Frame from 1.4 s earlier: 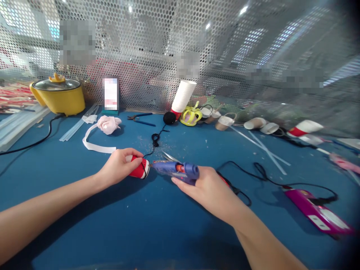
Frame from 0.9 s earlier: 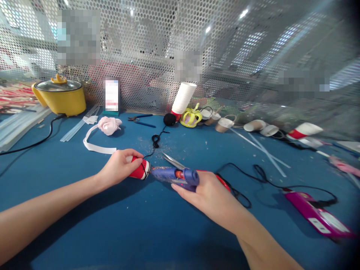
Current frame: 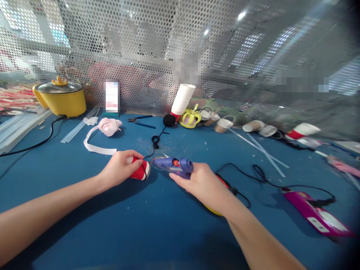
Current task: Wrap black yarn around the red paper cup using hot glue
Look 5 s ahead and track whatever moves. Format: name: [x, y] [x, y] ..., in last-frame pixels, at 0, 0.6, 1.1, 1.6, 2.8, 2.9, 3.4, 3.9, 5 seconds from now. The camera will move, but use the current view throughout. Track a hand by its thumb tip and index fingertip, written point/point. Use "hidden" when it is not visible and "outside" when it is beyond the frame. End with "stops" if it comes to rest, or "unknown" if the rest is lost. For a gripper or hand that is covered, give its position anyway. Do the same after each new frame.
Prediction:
red paper cup: [140, 170] [139, 169] [139, 160] [141, 156] [145, 167] stops
blue hot glue gun: [175, 167] [178, 176] [199, 138] [190, 144] hidden hidden hidden [198, 152] [198, 152]
black yarn strand: [150, 156] [149, 156] [151, 149] [153, 145] [166, 152] [166, 153] [164, 156] [162, 156] [154, 153]
left hand: [143, 161]/[143, 161] [142, 161]/[142, 161] [142, 150]/[142, 150] [141, 148]/[143, 146] [149, 160]/[150, 151] [149, 160]/[150, 152] [151, 162]/[151, 155] [150, 165]/[151, 157] [146, 164]/[148, 157]
right hand: [173, 172]/[176, 179] [176, 182]/[178, 189] [193, 144]/[194, 150] [190, 139]/[194, 151] [168, 133]/[168, 141] [168, 133]/[169, 141] [166, 133]/[168, 142] [161, 138]/[163, 147] [150, 149]/[154, 156]

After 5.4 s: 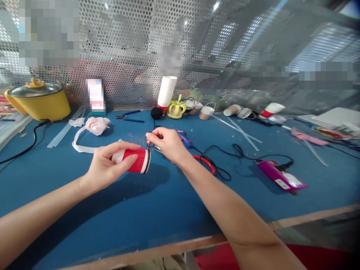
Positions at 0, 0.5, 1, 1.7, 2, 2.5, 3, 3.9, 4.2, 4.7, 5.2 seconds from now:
red paper cup: [135, 160] [136, 161] [135, 161] [130, 156] [130, 156] [130, 151] [139, 154] [136, 161] [133, 157] [132, 154] [128, 160]
blue hot glue gun: [184, 138] [184, 138] [184, 138] [184, 138] [184, 138] [184, 138] [184, 138] [184, 138] [177, 134] [184, 124] [164, 153]
left hand: [135, 156]/[138, 149] [136, 157]/[139, 151] [135, 156]/[138, 150] [133, 144]/[132, 139] [133, 145]/[132, 139] [130, 143]/[131, 138] [141, 166]/[143, 151] [140, 155]/[143, 154] [137, 150]/[138, 150] [134, 149]/[137, 149] [133, 150]/[132, 154]
right hand: [146, 134]/[149, 142] [143, 139]/[146, 147] [138, 144]/[144, 150] [143, 150]/[142, 151] [142, 150]/[142, 151] [150, 139]/[155, 143] [151, 146]/[154, 153] [160, 139]/[144, 140] [182, 137]/[182, 138] [180, 133]/[180, 130] [159, 164]/[164, 170]

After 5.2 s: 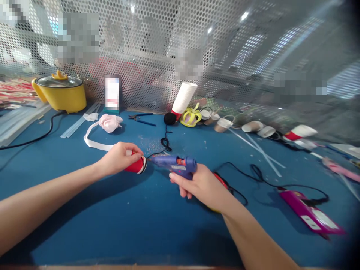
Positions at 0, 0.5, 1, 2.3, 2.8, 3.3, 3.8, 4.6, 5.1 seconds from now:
blue hot glue gun: [178, 164] [176, 168] [175, 168] [175, 169] [178, 168] [174, 168] [172, 164] stops
black yarn strand: [153, 154] [153, 154] [152, 154] [153, 154] [153, 154] [153, 154] [158, 153] [163, 151] [163, 150]
right hand: [170, 174]/[174, 181] [168, 178]/[172, 185] [169, 178]/[174, 186] [168, 179]/[175, 189] [170, 178]/[176, 187] [168, 177]/[172, 186] [168, 173]/[170, 181] stops

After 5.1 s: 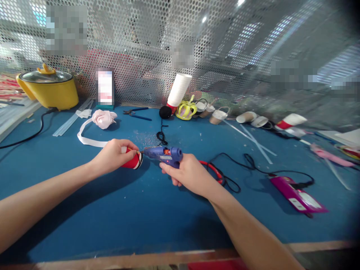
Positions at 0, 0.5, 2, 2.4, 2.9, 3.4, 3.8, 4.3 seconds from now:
red paper cup: [133, 159] [132, 160] [133, 160] [133, 160] [132, 159] [133, 160] [133, 157] [136, 153]
blue hot glue gun: [165, 154] [166, 155] [168, 156] [168, 157] [168, 156] [170, 161] [176, 153] [192, 132]
black yarn strand: [158, 144] [155, 145] [154, 146] [152, 147] [151, 147] [150, 148] [152, 146] [156, 147]
left hand: [136, 152]/[137, 153] [137, 152]/[138, 154] [137, 151]/[137, 153] [137, 151]/[138, 154] [137, 151]/[138, 153] [137, 151]/[138, 153] [137, 148]/[137, 151] [138, 147]/[142, 146]
right hand: [162, 164]/[165, 174] [162, 164]/[165, 172] [164, 165]/[167, 175] [163, 167]/[167, 175] [163, 166]/[165, 172] [165, 171]/[170, 180] [169, 165]/[172, 168] [187, 132]/[192, 140]

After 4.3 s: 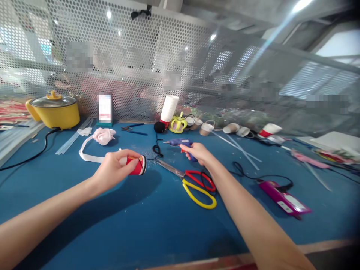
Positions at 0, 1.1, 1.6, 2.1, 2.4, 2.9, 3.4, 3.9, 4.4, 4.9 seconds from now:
red paper cup: [135, 165] [134, 168] [127, 171] [132, 177] [132, 180] [132, 181] [132, 182] [131, 182] [130, 182] [126, 173]
blue hot glue gun: [183, 145] [183, 153] stops
black yarn strand: [152, 159] [152, 158] [137, 150] [137, 160] [143, 160] [144, 166] [144, 169] [142, 170] [140, 170] [137, 169]
left hand: [136, 160]/[140, 159] [137, 171]/[144, 172] [129, 166]/[134, 167] [134, 179]/[141, 177] [134, 178]/[139, 174] [137, 175]/[137, 173] [135, 177]/[137, 177] [133, 178]/[136, 176] [134, 175]/[135, 174] [131, 165]/[130, 164]
right hand: [179, 145]/[184, 152] [145, 139]/[146, 136] [138, 136]/[140, 145] [141, 157]/[133, 172] [138, 161]/[134, 163] [141, 158]/[139, 162] [139, 160]/[138, 165] [137, 164]/[137, 171] [137, 164]/[138, 171] [138, 176]/[137, 179]

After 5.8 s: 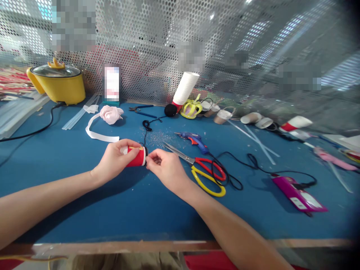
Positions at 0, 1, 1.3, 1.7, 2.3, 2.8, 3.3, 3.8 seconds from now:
red paper cup: [136, 156] [135, 157] [135, 156] [136, 156] [147, 149] [150, 156] [146, 157] [144, 156]
black yarn strand: [146, 152] [146, 153] [146, 153] [148, 152] [161, 146] [154, 149] [147, 137] [147, 137]
left hand: [140, 150]/[140, 149] [140, 149]/[140, 148] [140, 149]/[139, 147] [140, 150]/[141, 148] [155, 140]/[154, 131] [156, 151]/[155, 148] [152, 150]/[149, 150] [150, 149]/[148, 149]
right hand: [148, 159]/[147, 164] [148, 158]/[147, 163] [148, 158]/[147, 162] [149, 157]/[149, 161] [164, 143]/[165, 150] [167, 126]/[150, 139] [196, 145]/[195, 142] [185, 152]/[184, 152]

